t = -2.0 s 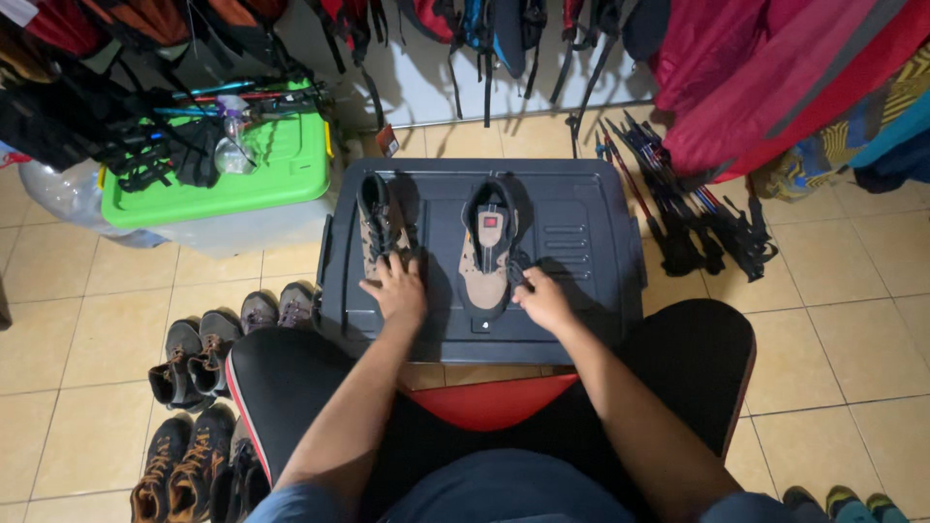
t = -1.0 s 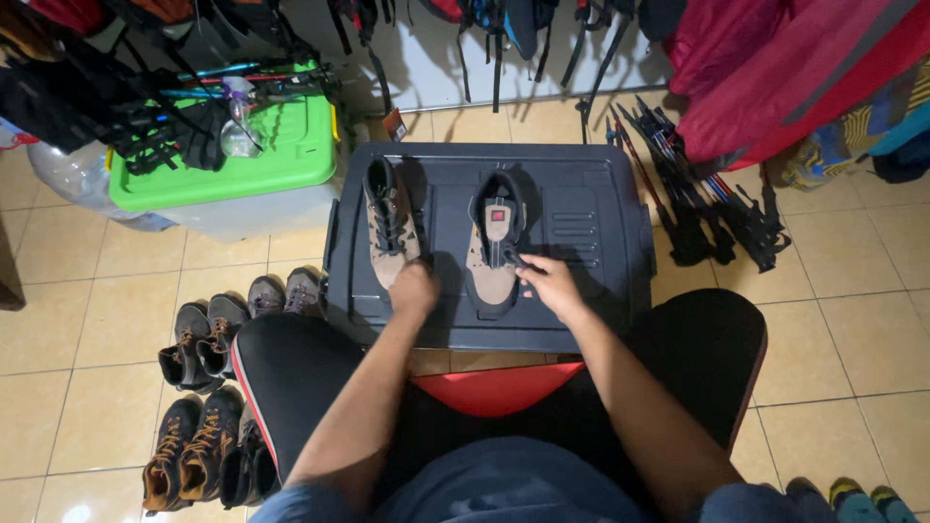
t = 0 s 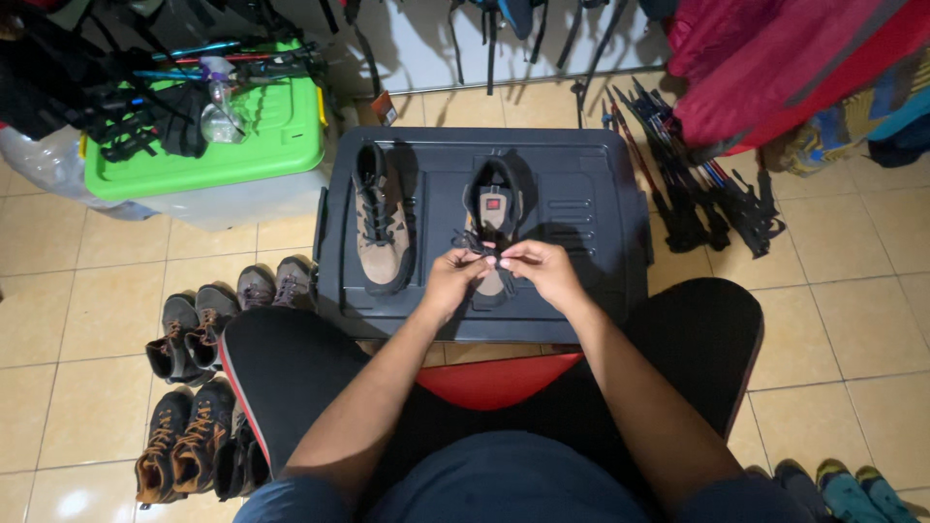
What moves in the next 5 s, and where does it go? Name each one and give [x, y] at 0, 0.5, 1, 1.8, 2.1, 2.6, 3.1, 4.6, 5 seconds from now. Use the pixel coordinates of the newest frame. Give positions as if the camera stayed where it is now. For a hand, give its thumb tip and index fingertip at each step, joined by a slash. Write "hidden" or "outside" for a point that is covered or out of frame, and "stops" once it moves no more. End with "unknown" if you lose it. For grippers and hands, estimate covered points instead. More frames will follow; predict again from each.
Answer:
left hand: [492, 260]/[487, 252] [482, 254]/[481, 241] [477, 254]/[480, 241] [485, 257]/[484, 257] [485, 255]/[491, 259] [465, 250]/[469, 262] [406, 233]/[406, 242] [461, 258]/[462, 256] [465, 259]/[466, 252]
right hand: [501, 264]/[503, 250] [501, 262]/[501, 251] [486, 277]/[486, 258] [499, 262]/[496, 255] [500, 269]/[511, 239] [508, 261]/[503, 238] [536, 265]/[542, 259] [519, 282]/[523, 278] [518, 280]/[523, 278]

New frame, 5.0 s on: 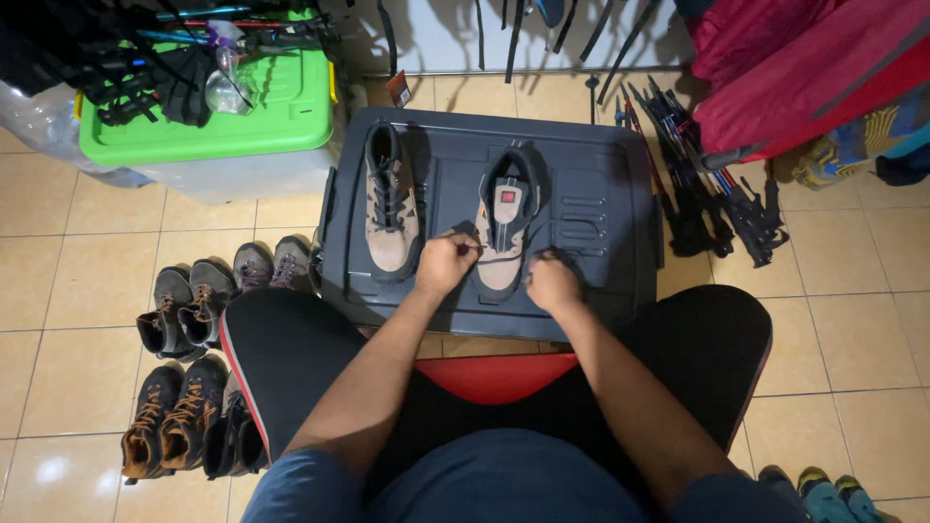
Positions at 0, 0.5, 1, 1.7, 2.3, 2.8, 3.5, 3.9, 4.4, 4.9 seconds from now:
dark shoelace: [500, 259] [490, 255] [493, 255] [506, 252] [523, 251] [513, 249] [514, 249] [513, 251] [510, 249] [507, 246]
left hand: [476, 250]/[477, 244] [480, 250]/[477, 249] [481, 250]/[481, 249] [497, 259]/[496, 234] [507, 250]/[503, 250] [507, 247]/[513, 243] [508, 246]/[514, 242] [508, 248]/[513, 243] [506, 251]/[507, 247] [492, 232]/[493, 217]
right hand: [528, 275]/[532, 273] [496, 248]/[488, 239] [496, 246]/[489, 242] [519, 240]/[514, 234] [527, 251]/[527, 245] [524, 243]/[521, 241] [526, 257]/[525, 250] [523, 255]/[521, 251] [517, 261]/[519, 241] [509, 258]/[512, 239]

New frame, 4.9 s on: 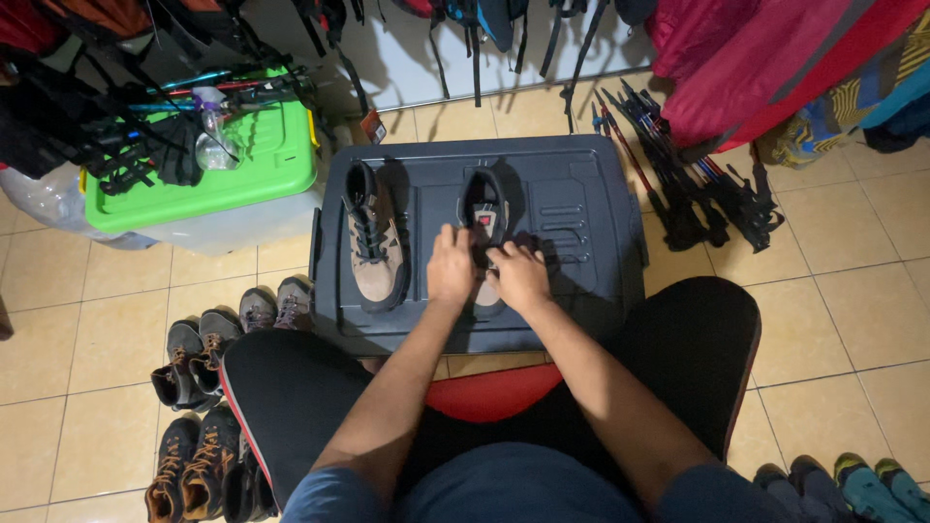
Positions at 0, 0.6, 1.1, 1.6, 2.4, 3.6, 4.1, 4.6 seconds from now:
left hand: [467, 251]/[466, 237] [480, 250]/[476, 249] [482, 265]/[473, 252] [482, 250]/[482, 246] [489, 247]/[490, 239] [500, 277]/[491, 248] [499, 276]/[490, 251] [488, 264]/[489, 253]
right hand: [489, 274]/[489, 255] [493, 268]/[488, 263] [487, 254]/[486, 247] [492, 241]/[494, 235] [493, 245]/[492, 237] [481, 250]/[479, 245] [483, 236]/[478, 233] [521, 253]/[520, 232]

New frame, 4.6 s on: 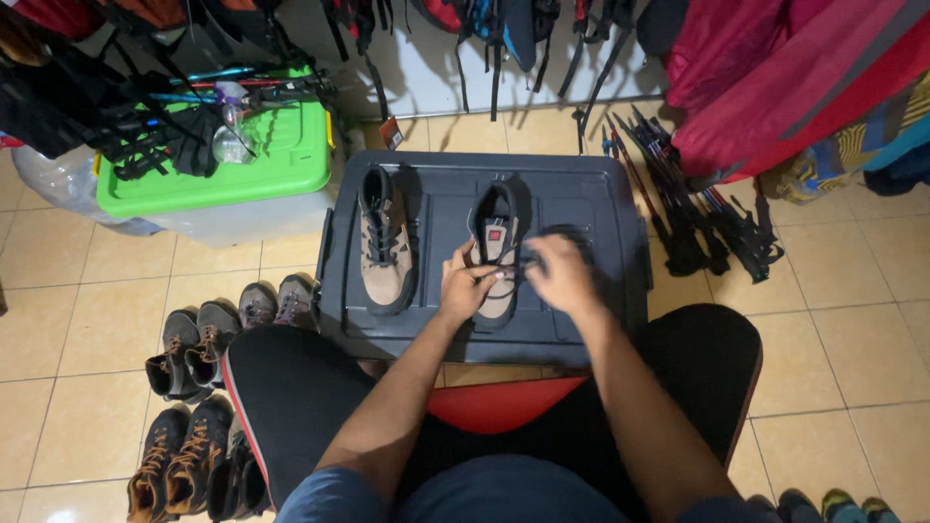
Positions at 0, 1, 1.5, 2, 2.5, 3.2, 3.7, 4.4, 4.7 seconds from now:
dark shoelace: [511, 267] [510, 273] [524, 262] [509, 270] [513, 270] [490, 274] [495, 274] [522, 254] [503, 277]
left hand: [500, 275]/[501, 264] [498, 280]/[502, 265] [502, 278]/[501, 263] [502, 278]/[502, 265] [502, 281]/[503, 266] [504, 284]/[501, 266] [510, 296]/[503, 266] [510, 309]/[502, 268] [506, 300]/[501, 270]
right hand: [533, 267]/[533, 246] [516, 278]/[515, 251] [544, 238]/[546, 251] [510, 275]/[511, 256] [527, 245]/[536, 262] [492, 276]/[499, 282] [494, 267]/[507, 275] [543, 237]/[553, 235] [508, 286]/[510, 267]

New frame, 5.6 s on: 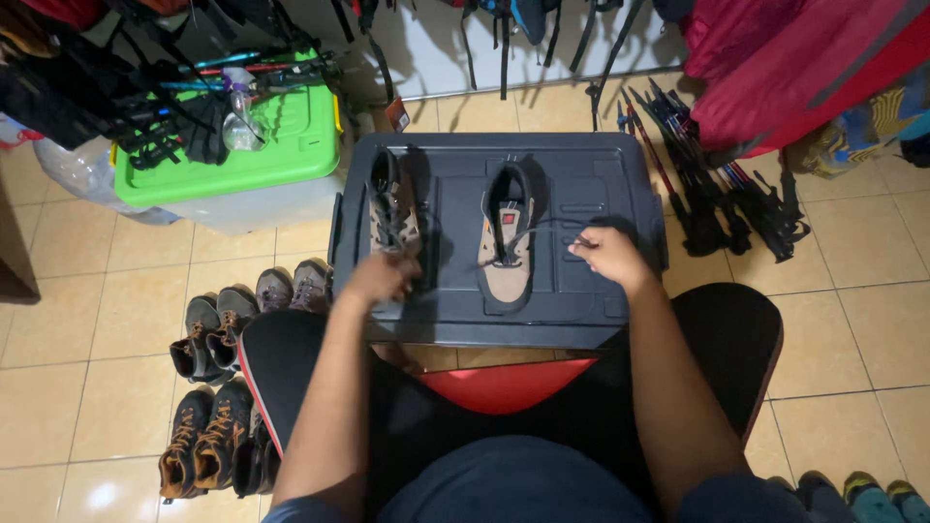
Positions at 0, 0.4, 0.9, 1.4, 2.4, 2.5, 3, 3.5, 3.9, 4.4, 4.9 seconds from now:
dark shoelace: [511, 256] [510, 265] [508, 268] [510, 271] [517, 277] [516, 277] [513, 272] [506, 273] [504, 268] [496, 253] [507, 265]
left hand: [419, 264]/[411, 269] [420, 274]/[419, 283] [431, 270]/[435, 275] [471, 316]/[464, 322] [463, 260]/[459, 258] [464, 257]/[460, 249] [446, 269]/[437, 264] [490, 248]/[492, 249] [480, 245]/[485, 237] [423, 221]/[429, 215] [453, 238]/[456, 234]
right hand: [575, 251]/[575, 250] [549, 294]/[548, 289] [529, 319]/[528, 315] [550, 309]/[552, 319] [520, 261]/[521, 255] [523, 259]/[525, 252] [513, 258]/[514, 248] [496, 256]/[497, 251] [495, 253]/[495, 241] [506, 252]/[505, 259] [527, 277]/[534, 275]

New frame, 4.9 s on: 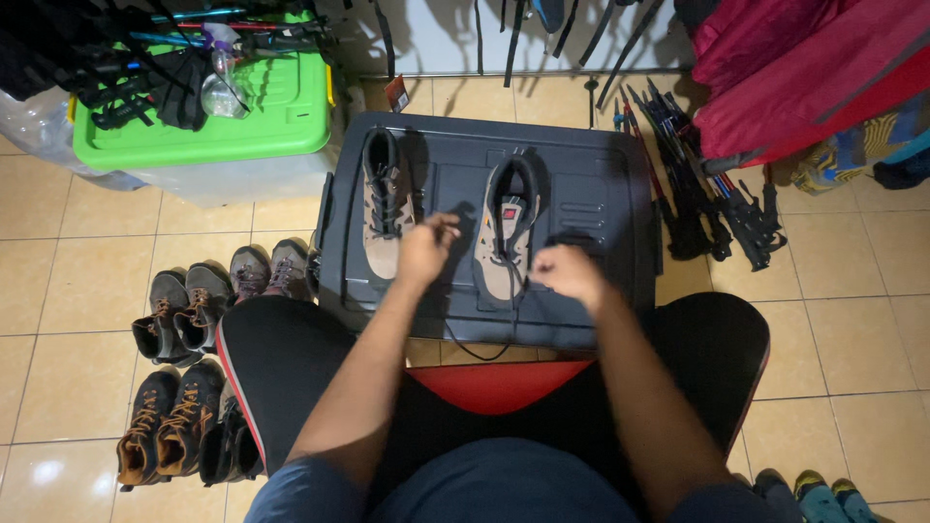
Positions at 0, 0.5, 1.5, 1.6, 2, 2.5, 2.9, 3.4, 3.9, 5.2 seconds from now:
dark shoelace: [509, 264] [505, 268] [519, 255] [520, 256] [522, 247] [516, 260] [514, 272] [525, 252] [533, 248] [515, 258]
left hand: [455, 233]/[458, 229] [482, 246]/[485, 242] [512, 255]/[481, 255] [528, 261]/[483, 258] [510, 272]/[469, 264] [518, 276]/[476, 268] [517, 278]/[481, 271] [513, 273]/[473, 266] [513, 272]/[482, 247] [491, 280]/[496, 244]
right hand: [528, 278]/[534, 276] [499, 248]/[495, 239] [521, 233]/[513, 229] [518, 233]/[511, 228] [616, 188]/[623, 185] [529, 264]/[532, 264] [518, 267]/[520, 257] [545, 259]/[546, 248] [571, 250]/[573, 253] [545, 253]/[548, 243]

